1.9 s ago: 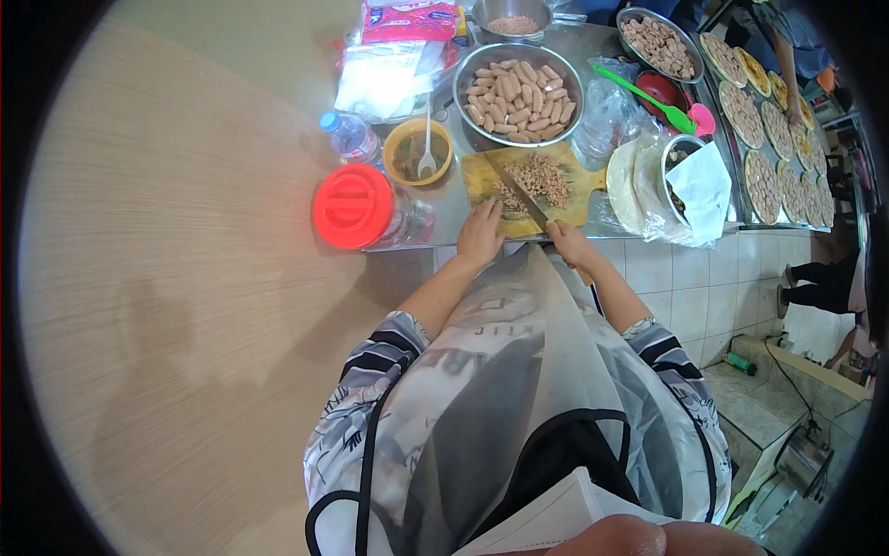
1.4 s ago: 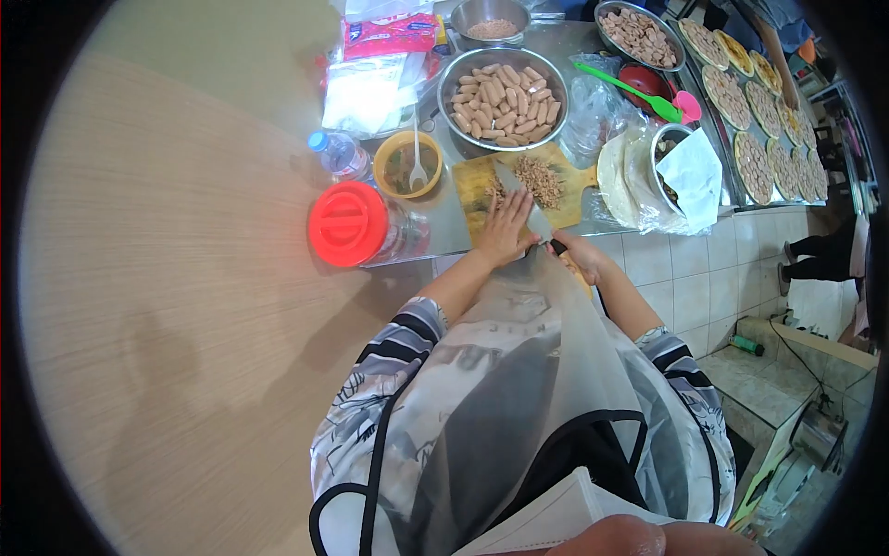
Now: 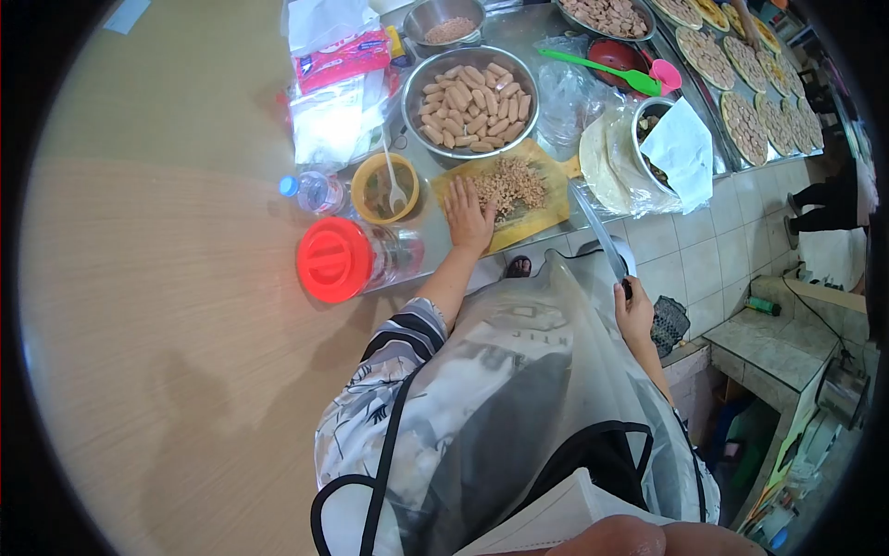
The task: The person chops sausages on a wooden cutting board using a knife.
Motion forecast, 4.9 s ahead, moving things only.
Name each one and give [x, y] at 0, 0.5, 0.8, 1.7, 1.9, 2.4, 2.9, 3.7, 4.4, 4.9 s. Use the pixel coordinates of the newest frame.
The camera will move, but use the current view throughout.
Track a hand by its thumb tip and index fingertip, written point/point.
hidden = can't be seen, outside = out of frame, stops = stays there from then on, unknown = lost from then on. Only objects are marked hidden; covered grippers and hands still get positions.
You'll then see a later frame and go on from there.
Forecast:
kitchen knife with wooden handle: [608, 246] [607, 249] [605, 248] [603, 243] [605, 250] [572, 236] [538, 221] [520, 234] [515, 230] [525, 241]
pile of diced sausage: [508, 185] [531, 185] [531, 184] [521, 182] stops
small pale sausage: hidden hidden hidden hidden hidden [458, 110] [488, 207] stops
left hand: [495, 201]/[470, 178] [533, 177]/[509, 156] [542, 178]/[522, 155] [515, 155]/[522, 141] [484, 119]/[484, 105] [470, 119]/[461, 107] [490, 200]/[481, 189] [486, 206]/[479, 201] [486, 208]/[482, 210] [485, 207]/[485, 211]
right hand: [617, 287]/[625, 280] [617, 294]/[623, 289] [615, 292]/[621, 288] [613, 286]/[619, 281] [612, 291]/[618, 286] [578, 284]/[579, 281] [565, 243]/[568, 248] [546, 262]/[554, 267] [533, 251]/[542, 255] [553, 273]/[563, 276]

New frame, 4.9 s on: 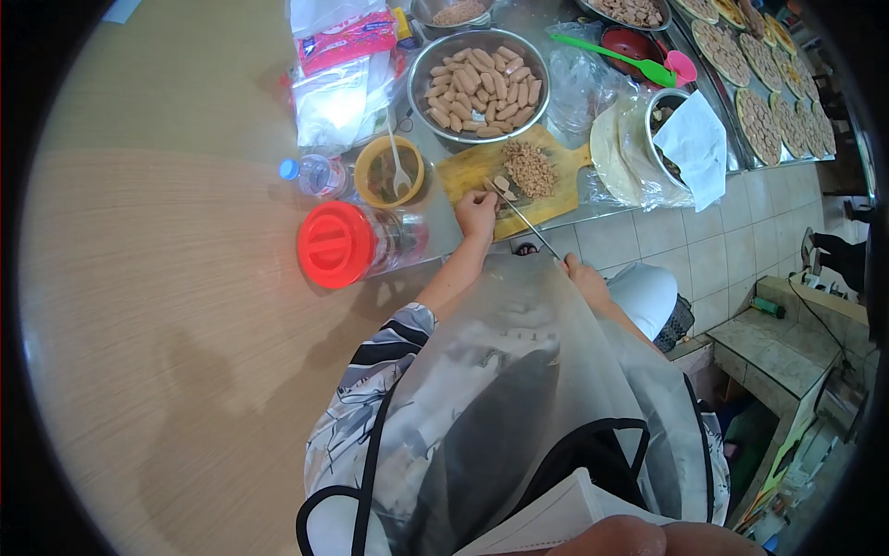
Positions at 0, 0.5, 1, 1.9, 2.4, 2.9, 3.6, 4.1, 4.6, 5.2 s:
kitchen knife with wooden handle: [532, 229] [520, 216] [533, 231] [516, 213] [528, 228] [520, 221] [523, 231] [536, 230] [525, 225] [516, 219]
left hand: [492, 194]/[492, 197] [492, 194]/[490, 198] [491, 195]/[490, 198] [490, 196]/[488, 199] [486, 196]/[482, 194] [481, 199]/[474, 191] [481, 192]/[489, 190] [477, 191]/[476, 191] [487, 196]/[479, 195] [487, 199]/[487, 198]
right hand: [560, 263]/[570, 267] [537, 235]/[545, 239] [556, 261]/[565, 264] [533, 234]/[543, 239] [549, 257]/[559, 262] [542, 247]/[551, 253] [549, 248]/[550, 268] [560, 251]/[565, 265] [546, 254]/[556, 258] [537, 245]/[548, 248]

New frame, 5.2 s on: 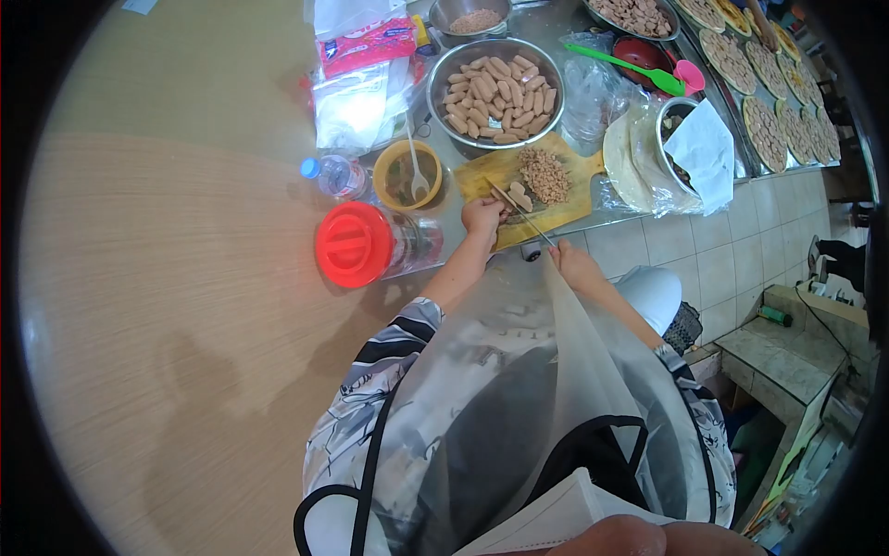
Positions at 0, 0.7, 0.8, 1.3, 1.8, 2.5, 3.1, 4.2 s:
kitchen knife with wooden handle: [532, 224] [532, 227] [525, 221] [527, 222] [536, 233] [536, 227] [534, 245] [531, 222]
small pale sausage: [507, 200] [507, 199] [505, 198] [505, 198] [505, 198] [506, 193] [520, 195] [492, 187]
left hand: [503, 204]/[503, 203] [499, 203]/[500, 203] [500, 202]/[500, 204] [499, 205]/[500, 203] [499, 202]/[500, 203] [486, 188]/[483, 178] [517, 200]/[514, 188] [471, 196]/[462, 198]

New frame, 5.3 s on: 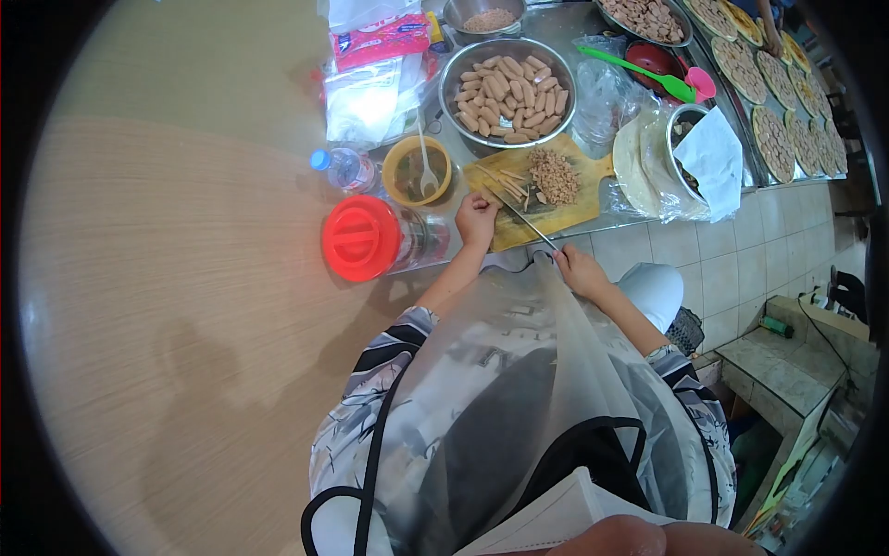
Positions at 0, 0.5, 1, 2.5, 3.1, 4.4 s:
kitchen knife with wooden handle: [535, 229] [537, 232] [522, 223] [554, 227] [558, 255] [531, 226]
left hand: [496, 205]/[479, 193] [489, 199]/[477, 191] [489, 200]/[477, 198] [488, 191]/[478, 184] [545, 201]/[538, 195] [486, 204]/[471, 194]
right hand: [557, 252]/[566, 259] [558, 254]/[569, 259] [542, 243]/[554, 245] [577, 244]/[584, 253] [575, 267]/[584, 271] [553, 242]/[561, 249]

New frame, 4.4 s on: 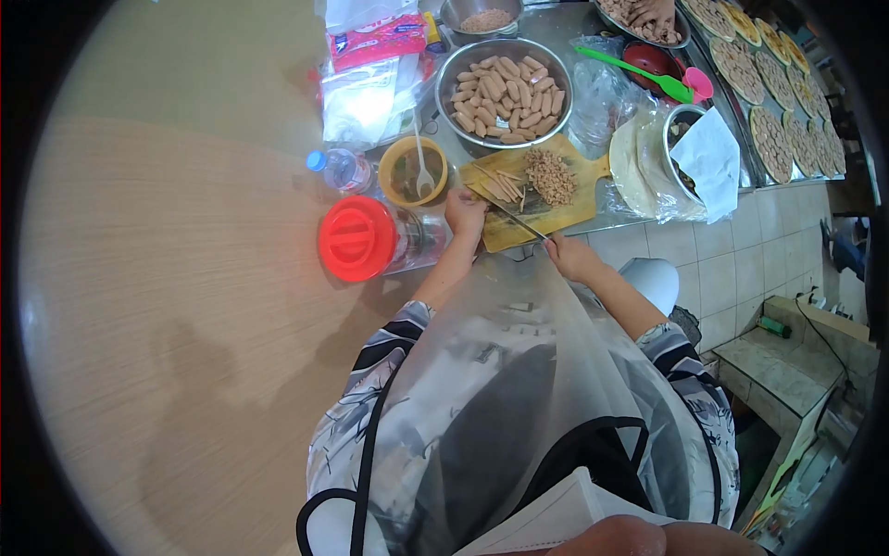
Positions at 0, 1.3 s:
kitchen knife with wooden handle: [526, 227] [565, 230]
left hand: [482, 204]/[467, 195] [498, 208]/[491, 194]
right hand: [548, 243]/[557, 249] [585, 249]/[591, 259]

